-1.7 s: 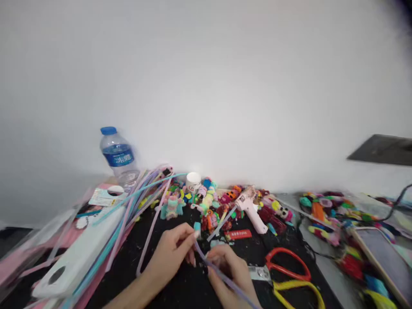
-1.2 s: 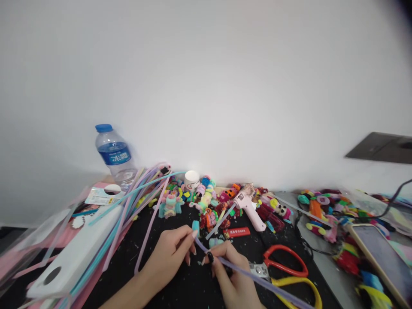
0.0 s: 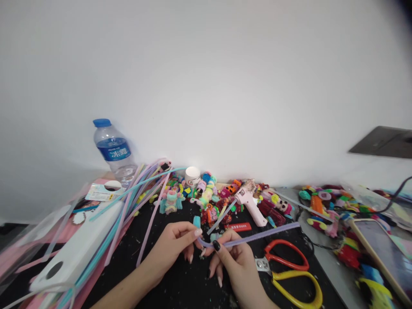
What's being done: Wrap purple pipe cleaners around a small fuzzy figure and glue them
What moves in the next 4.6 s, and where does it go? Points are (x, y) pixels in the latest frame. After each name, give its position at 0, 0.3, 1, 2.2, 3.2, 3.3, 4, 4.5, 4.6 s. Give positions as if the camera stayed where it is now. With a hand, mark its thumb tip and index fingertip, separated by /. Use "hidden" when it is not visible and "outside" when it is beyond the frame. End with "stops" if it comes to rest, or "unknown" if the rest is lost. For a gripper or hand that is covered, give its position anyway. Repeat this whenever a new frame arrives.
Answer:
purple pipe cleaner: (245, 239) (242, 238) (244, 235) (247, 243) (250, 241) (252, 242) (255, 242) (259, 246) (266, 256)
left hand: (203, 229)/(201, 243) (203, 231)/(195, 247) (208, 245)/(199, 255) (203, 240)/(192, 258) (206, 260)/(199, 264) (203, 255)/(202, 260) (204, 255)/(205, 262) (204, 251)/(204, 259) (205, 244)/(203, 249)
right hand: (214, 240)/(217, 247) (214, 241)/(212, 247) (216, 241)/(214, 264) (214, 244)/(214, 270) (218, 242)/(217, 267) (218, 242)/(217, 268) (218, 243)/(215, 268) (218, 244)/(214, 265) (218, 244)/(214, 262)

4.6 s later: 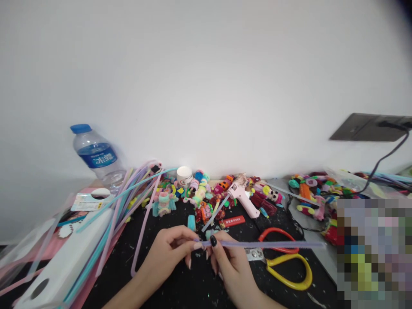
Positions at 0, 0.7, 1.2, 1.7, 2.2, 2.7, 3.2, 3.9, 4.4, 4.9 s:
purple pipe cleaner: (259, 245) (255, 243) (243, 227) (258, 241) (248, 230) (256, 276) (240, 279) (257, 234) (261, 260) (252, 232)
left hand: (200, 241)/(199, 246) (205, 247)/(196, 262) (210, 268)/(200, 280) (201, 248)/(203, 257) (197, 252)/(204, 261) (203, 236)/(203, 248) (204, 236)/(202, 248) (207, 244)/(203, 259) (202, 238)/(198, 257) (202, 236)/(201, 259)
right hand: (213, 239)/(210, 257) (213, 247)/(208, 262) (212, 242)/(214, 263) (212, 241)/(210, 256) (211, 242)/(209, 257) (210, 246)/(208, 259) (208, 248)/(209, 263) (217, 238)/(215, 256) (208, 246)/(206, 259) (217, 238)/(214, 257)

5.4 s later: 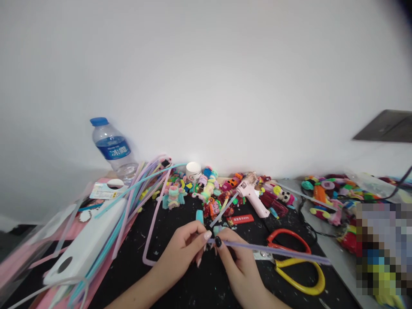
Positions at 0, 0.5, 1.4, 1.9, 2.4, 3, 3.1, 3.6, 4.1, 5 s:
purple pipe cleaner: (267, 249) (255, 226) (266, 249) (264, 240) (249, 231) (260, 246) (258, 246) (249, 227) (256, 243) (252, 235)
left hand: (212, 233)/(208, 248) (219, 256)/(207, 263) (215, 240)/(205, 255) (205, 222)/(208, 241) (219, 254)/(208, 266) (212, 231)/(209, 252) (213, 233)/(209, 254) (218, 248)/(210, 272) (216, 242)/(207, 257) (217, 245)/(210, 257)
right hand: (219, 242)/(214, 255) (220, 244)/(222, 265) (221, 240)/(222, 261) (226, 234)/(222, 250) (223, 243)/(225, 270) (218, 241)/(215, 258) (218, 242)/(215, 259) (223, 242)/(225, 265) (220, 244)/(223, 267) (222, 241)/(224, 265)

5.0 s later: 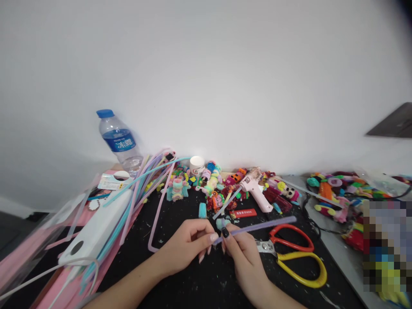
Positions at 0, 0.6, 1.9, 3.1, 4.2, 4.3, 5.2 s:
purple pipe cleaner: (254, 227) (254, 229) (253, 239) (256, 253) (254, 250) (255, 249) (259, 232)
left hand: (219, 236)/(213, 247) (216, 226)/(216, 239) (217, 229)/(208, 240) (214, 227)/(216, 220) (214, 227)/(213, 222) (214, 227)/(213, 222) (201, 207)/(202, 202)
right hand: (225, 232)/(226, 255) (220, 232)/(217, 246) (223, 232)/(228, 256) (225, 230)/(223, 245) (225, 227)/(224, 245) (226, 228)/(225, 245) (235, 219)/(234, 229)

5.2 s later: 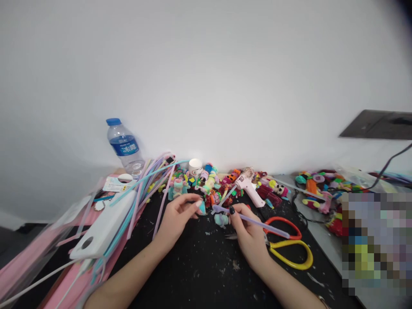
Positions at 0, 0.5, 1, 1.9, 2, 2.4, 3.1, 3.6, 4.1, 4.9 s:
purple pipe cleaner: (251, 221) (250, 220) (245, 224) (241, 223) (242, 223) (241, 223) (240, 224) (242, 222) (232, 233) (212, 260)
small teal fuzzy roll figure: (202, 208) (200, 210) (207, 214) (208, 218) (209, 218) (206, 210) (207, 210) (208, 212) (192, 194) (202, 206)
left hand: (200, 202)/(201, 199) (202, 215)/(201, 204) (208, 218)/(210, 208) (212, 222)/(209, 206) (214, 224)/(212, 205) (208, 212)/(208, 204) (210, 215)/(210, 204) (209, 217)/(210, 207) (193, 197)/(191, 187) (206, 211)/(202, 207)
right hand: (231, 210)/(230, 220) (231, 211)/(228, 217) (229, 217)/(223, 218) (223, 217)/(223, 224) (224, 216)/(224, 223) (223, 218)/(222, 225) (221, 219)/(221, 226) (222, 219)/(221, 225) (216, 232)/(213, 238) (255, 195)/(258, 179)

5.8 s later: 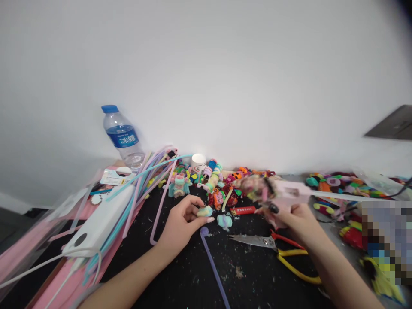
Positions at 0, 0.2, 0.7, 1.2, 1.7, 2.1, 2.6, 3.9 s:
pink hot glue gun: (283, 194) (253, 208) (250, 212) stops
right hand: (269, 206)/(271, 214) (249, 222)/(243, 212) (244, 224)/(233, 211) (245, 224)/(237, 212) (246, 223)/(241, 217) stops

